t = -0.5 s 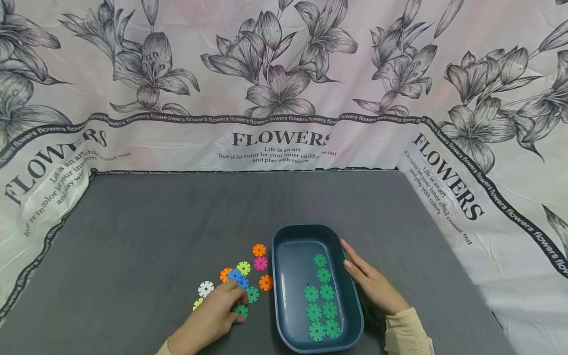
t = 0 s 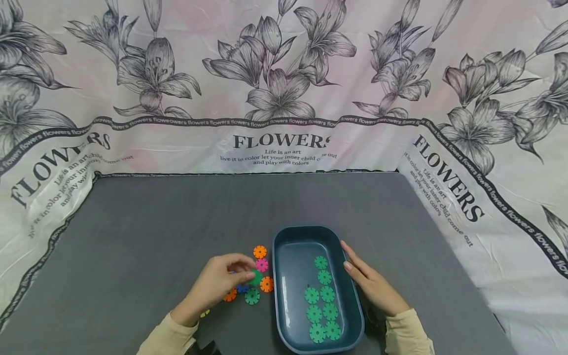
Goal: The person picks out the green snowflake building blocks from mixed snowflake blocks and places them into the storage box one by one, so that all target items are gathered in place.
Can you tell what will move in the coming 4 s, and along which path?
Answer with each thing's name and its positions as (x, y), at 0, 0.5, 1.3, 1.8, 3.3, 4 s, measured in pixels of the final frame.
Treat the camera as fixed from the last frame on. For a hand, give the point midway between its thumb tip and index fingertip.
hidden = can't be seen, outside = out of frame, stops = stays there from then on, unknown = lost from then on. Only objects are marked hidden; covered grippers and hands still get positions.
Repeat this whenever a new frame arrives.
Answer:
green snowflake block: (255, 277) (309, 263) (311, 275) stops
green snowflake block: (252, 296) hidden hidden hidden (263, 288) (306, 254)
left hand: (262, 273) (312, 258) (317, 270) (313, 257) (268, 284) (308, 249)

